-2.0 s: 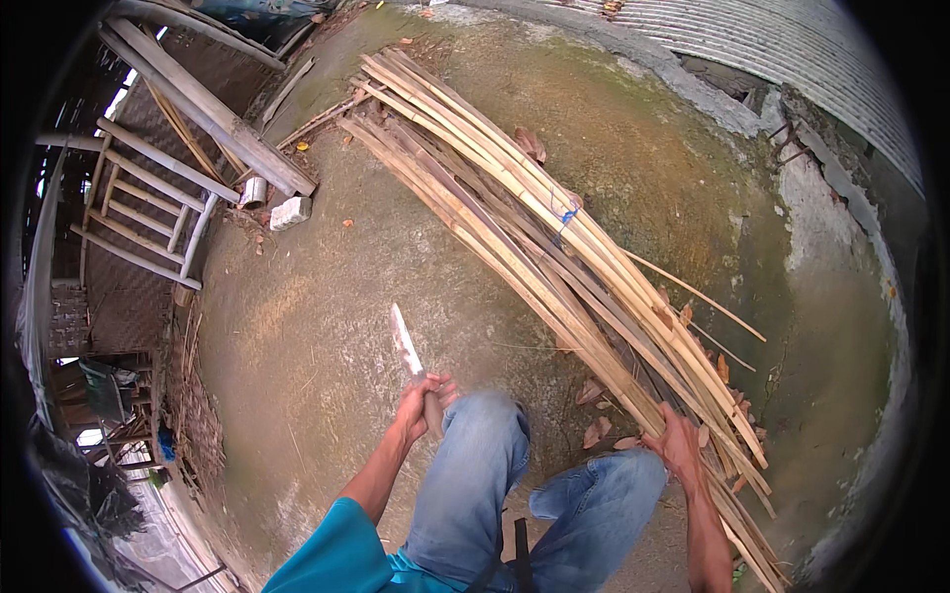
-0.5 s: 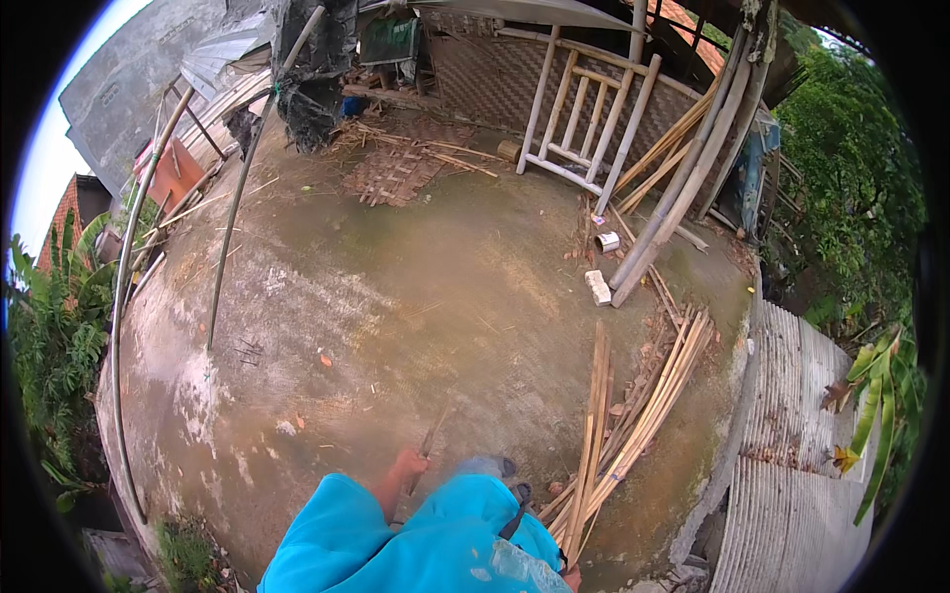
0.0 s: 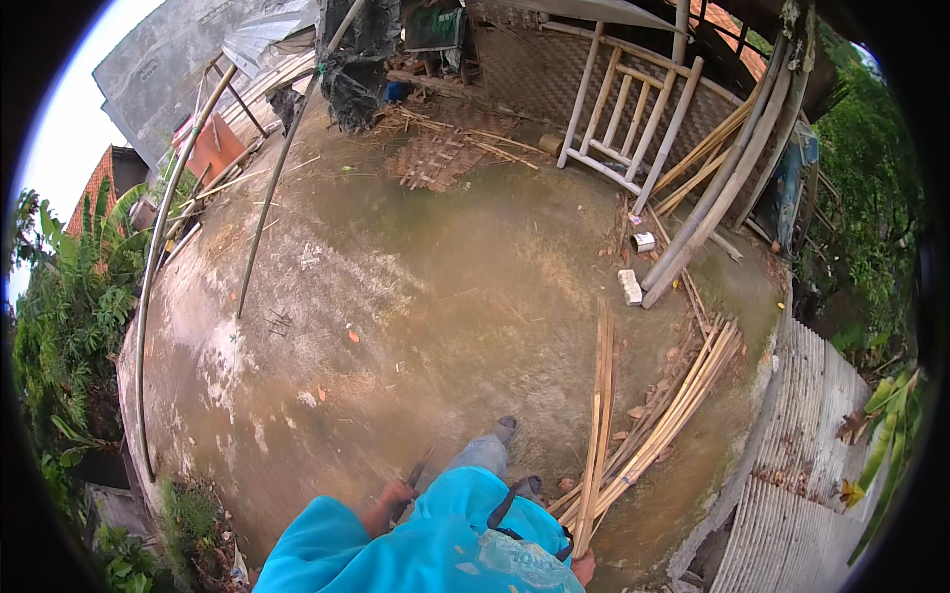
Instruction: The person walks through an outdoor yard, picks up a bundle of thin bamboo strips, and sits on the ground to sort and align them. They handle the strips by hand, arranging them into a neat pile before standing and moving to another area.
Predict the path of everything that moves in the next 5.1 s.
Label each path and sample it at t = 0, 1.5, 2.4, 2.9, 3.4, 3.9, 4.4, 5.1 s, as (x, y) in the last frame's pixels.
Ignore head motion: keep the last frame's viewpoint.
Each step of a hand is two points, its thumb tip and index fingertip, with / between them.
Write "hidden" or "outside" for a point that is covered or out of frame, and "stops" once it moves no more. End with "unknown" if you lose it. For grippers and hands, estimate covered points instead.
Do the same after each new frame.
machete with wooden handle: (416, 474) (421, 293) (412, 179) (419, 171) (399, 143) (386, 149) (366, 150) (333, 147)
bundle of long bamboo strips: (595, 460) (540, 210) (479, 137) (460, 121) (440, 105) (398, 110) (374, 128) (354, 130)
left hand: (413, 492)/(407, 497) (426, 301)/(427, 304) (421, 177)/(422, 181) (426, 166)/(426, 172) (408, 137)/(408, 141) (392, 142)/(393, 146) (372, 142)/(373, 146) (338, 139)/(339, 142)
right hand: (565, 547)/(578, 552) (568, 253)/(582, 249) (512, 160)/(518, 157) (492, 136)/(497, 134) (469, 115)/(474, 113) (421, 113)/(425, 111) (392, 124)/(397, 123) (366, 128)/(372, 127)

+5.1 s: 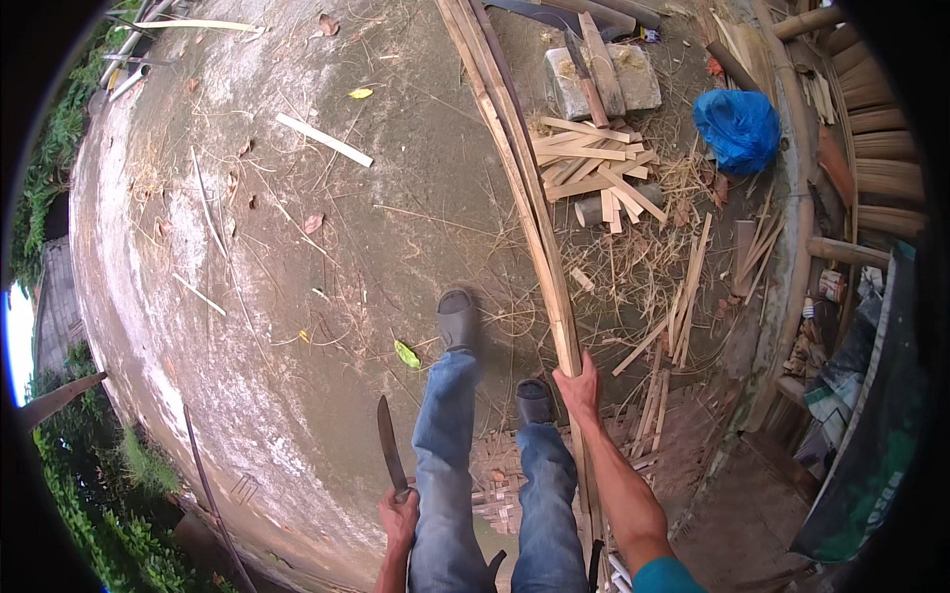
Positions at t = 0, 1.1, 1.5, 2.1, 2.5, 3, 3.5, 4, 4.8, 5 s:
machete with wooden handle: (392, 457) (364, 391) (398, 364) (780, 253) (749, 260) (763, 156) (747, 57) (766, 40) hidden hidden
bundle of long bamboo strips: (545, 245) (489, 164) stops
left hand: (413, 495)/(412, 485) (379, 429)/(382, 419) (424, 394)/(422, 395) (795, 266)/(761, 278) (776, 280)/(739, 270) (536, 415)/(524, 388) (720, 211)/(705, 208) (777, 142)/(766, 146) (783, 212)/(778, 230) (777, 189)/(773, 209)
right hand: (556, 370)/(580, 350) (628, 410)/(630, 401) (705, 389)/(698, 395) (798, 283)/(764, 298) (756, 295)/(741, 311) (769, 189)/(758, 210) (757, 71)/(756, 89) (787, 51)/(789, 66) (813, 140)/(813, 156) (818, 137)/(817, 153)

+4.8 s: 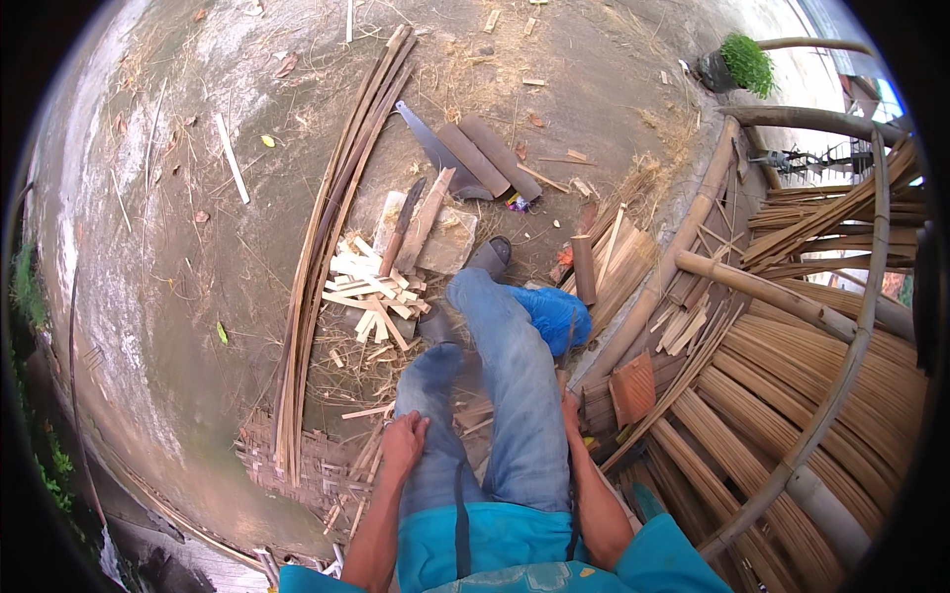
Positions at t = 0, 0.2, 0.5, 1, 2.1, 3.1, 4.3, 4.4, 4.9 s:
machete with wooden handle: hidden hidden hidden (625, 213) (570, 143) hidden hidden hidden hidden
blue plastic bag bundle: (549, 319) (549, 319) (549, 319) (549, 319) (537, 315) (505, 298) stops
left hand: (427, 421)/(417, 427) (427, 408)/(416, 415) (447, 392)/(436, 403) (494, 392)/(490, 415) (534, 340)/(507, 321) (512, 334)/(502, 327) (393, 300)/(379, 301) stops
right hand: (551, 386)/(554, 392) (570, 384)/(568, 390) (587, 351)/(586, 365) (626, 219)/(630, 229) (548, 173)/(564, 173) (533, 156)/(549, 151) (418, 235)/(418, 222) (412, 247)/(413, 236) (395, 279)/(395, 271)

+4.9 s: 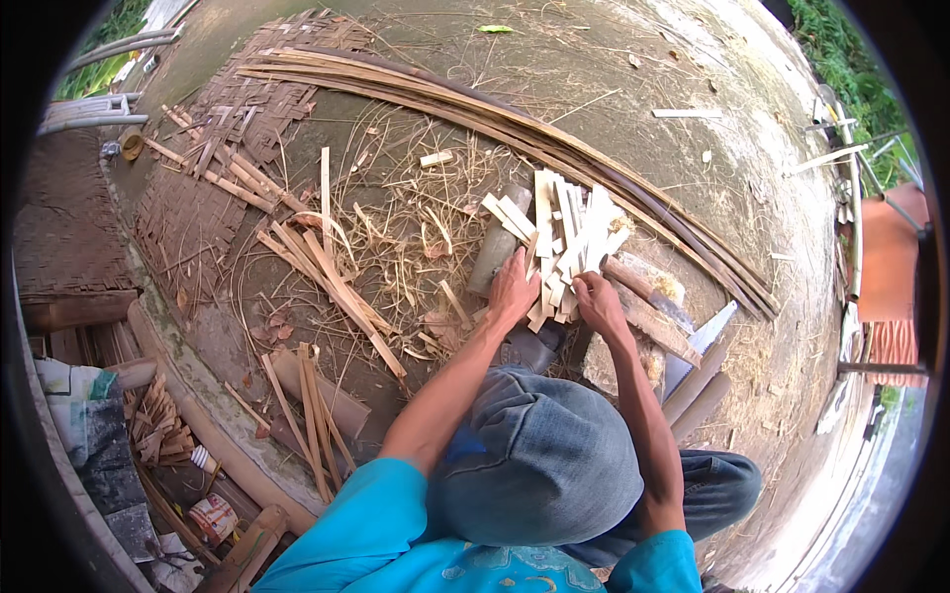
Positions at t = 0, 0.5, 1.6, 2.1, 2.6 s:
pile of short pale bamboo slats: (564, 245) (559, 241) (544, 247) (573, 253) (573, 253)
single flat bamboo slat: (285, 406) (285, 406) (285, 411) (239, 328) (587, 99)
left hand: (538, 274)/(518, 249) (548, 253)/(522, 229) (304, 429)/(293, 425) (250, 378)/(251, 373) (538, 117)/(530, 111)
right hand: (580, 280)/(581, 281) (555, 295)/(562, 278) (574, 292)/(574, 291) (605, 279)/(602, 273) (828, 327)/(821, 322)

